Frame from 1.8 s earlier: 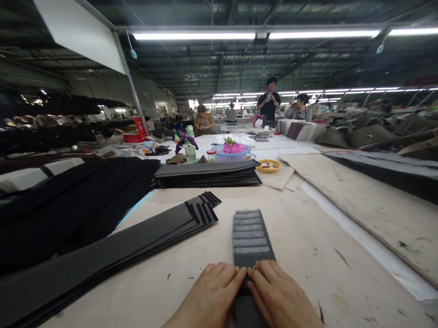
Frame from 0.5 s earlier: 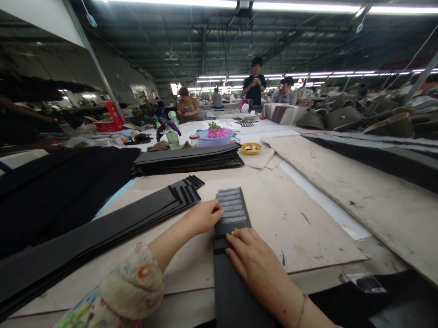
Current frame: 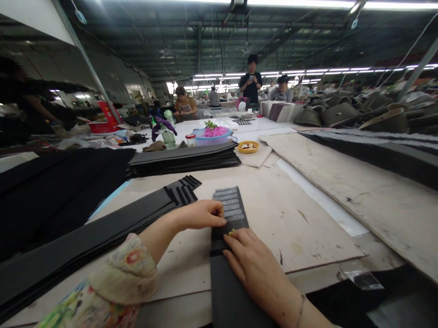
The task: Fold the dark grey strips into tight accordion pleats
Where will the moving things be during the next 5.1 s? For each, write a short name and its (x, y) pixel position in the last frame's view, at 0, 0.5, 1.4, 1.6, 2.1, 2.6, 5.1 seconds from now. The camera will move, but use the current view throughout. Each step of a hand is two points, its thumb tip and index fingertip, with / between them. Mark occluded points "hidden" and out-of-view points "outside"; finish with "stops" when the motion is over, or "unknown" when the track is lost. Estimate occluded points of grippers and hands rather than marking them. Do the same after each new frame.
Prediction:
dark grey fabric strips: (229, 287) (229, 288) (227, 296) (228, 296) (234, 296) (239, 294) outside
left hand: (225, 222)/(223, 222) (233, 227)/(239, 217) (235, 232)/(244, 229) (236, 233)/(244, 234) (229, 236)/(237, 230) (221, 239)/(225, 235) outside/(28, 135)
right hand: (229, 253)/(223, 246) (228, 251)/(224, 248) (232, 259)/(226, 261) (234, 258)/(227, 261) (236, 248)/(228, 248) (230, 239)/(225, 235) (221, 244)/(222, 255)

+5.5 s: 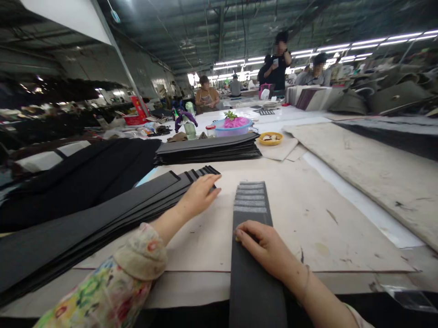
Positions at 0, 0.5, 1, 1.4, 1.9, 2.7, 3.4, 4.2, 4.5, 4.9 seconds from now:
dark grey fabric strips: (255, 281) (259, 290) (262, 281) (261, 280) (262, 284) (260, 283) (260, 286) (260, 289) (261, 290) (260, 285)
left hand: (218, 191)/(220, 178) (251, 227)/(252, 210) (254, 230)/(253, 208) (253, 232)/(251, 210) (250, 230)/(242, 221) (248, 231)/(249, 223) (260, 228)/(267, 226) (245, 232)/(248, 223) (246, 233)/(247, 227) (241, 238)/(246, 227)
right hand: (240, 234)/(237, 242) (242, 254)/(237, 259) (269, 219)/(264, 218) (261, 227)/(262, 230) (262, 232)/(262, 206) (264, 239)/(264, 246) (267, 241)/(265, 249) (262, 236)/(260, 231) (255, 231)/(246, 222) (252, 235)/(247, 230)

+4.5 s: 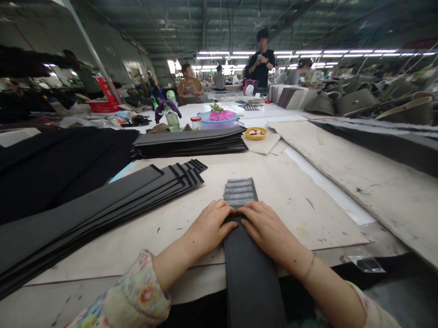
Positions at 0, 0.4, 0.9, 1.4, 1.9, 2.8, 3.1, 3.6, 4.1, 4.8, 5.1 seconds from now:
dark grey fabric strips: (250, 275) (248, 270) (250, 286) (253, 286) (257, 284) (256, 279) (257, 283) (251, 282) (247, 270) (252, 278) (253, 285)
left hand: (236, 224)/(237, 218) (231, 229)/(236, 218) (216, 225)/(224, 224) (225, 212)/(225, 212) (252, 207)/(255, 201) (248, 218)/(254, 218) (240, 218)/(247, 213) (231, 221)/(235, 215) (219, 223)/(231, 216) (235, 235)/(228, 211) (250, 263)/(247, 247)
right hand: (245, 221)/(235, 214) (242, 225)/(236, 220) (245, 238)/(236, 226) (250, 237)/(239, 228) (251, 237)/(239, 228) (253, 235)/(239, 229) (248, 230)/(242, 231) (241, 221)/(236, 211) (243, 220)/(239, 215) (250, 219)/(242, 210) (254, 217)/(245, 209)

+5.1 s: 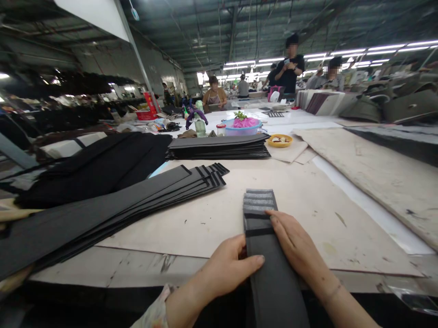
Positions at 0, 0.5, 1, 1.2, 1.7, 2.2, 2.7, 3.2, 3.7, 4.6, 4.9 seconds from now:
dark grey fabric strips: (272, 278) (191, 193) (158, 158) (137, 199) (162, 194) stops
dark grey fabric strips: hidden (262, 273) (262, 273) (262, 273) (265, 271) (269, 275) (268, 274) (268, 277) (268, 278) stops
right hand: (275, 223)/(266, 214) (268, 227)/(263, 220) (270, 227)/(264, 218) (270, 226)/(264, 218) (273, 223)/(269, 211) (274, 215)/(271, 212) (278, 223)/(272, 214) (276, 226)/(278, 203) (278, 227)/(281, 203) (280, 233)/(277, 235) (277, 233)/(277, 236)

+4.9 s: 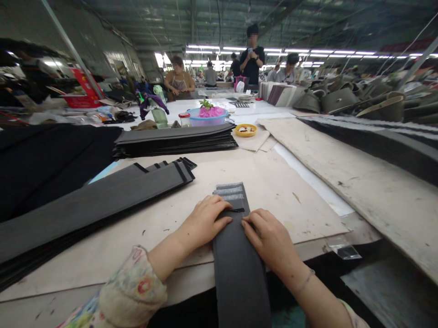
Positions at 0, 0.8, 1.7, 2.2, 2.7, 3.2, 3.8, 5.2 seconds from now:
left hand: (230, 220)/(234, 210) (226, 222)/(226, 218) (211, 224)/(216, 219) (225, 199)/(227, 199) (225, 203)/(226, 199) (220, 204)/(217, 196) (221, 201)/(216, 206) (238, 210)/(244, 209)
right hand: (246, 224)/(246, 227) (231, 219)/(230, 222) (222, 222)/(215, 216) (227, 226)/(219, 216) (231, 219)/(232, 219) (236, 223)/(240, 225) (236, 226)/(239, 227) (243, 226)/(238, 227)

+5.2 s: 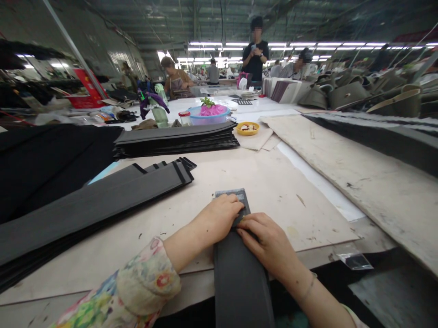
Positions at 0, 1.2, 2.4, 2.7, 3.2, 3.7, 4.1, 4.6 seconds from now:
left hand: (237, 214)/(244, 212) (222, 222)/(225, 217) (222, 191)/(220, 194) (241, 194)/(245, 192) (235, 202)/(242, 200) (238, 207)/(242, 208) (224, 213)/(226, 200) (222, 214)/(223, 205)
right hand: (242, 231)/(237, 232) (227, 222)/(223, 214) (238, 221)/(231, 212) (238, 221)/(231, 212) (238, 221)/(231, 212) (240, 220)/(231, 214) (234, 218)/(233, 217) (226, 212)/(221, 204)

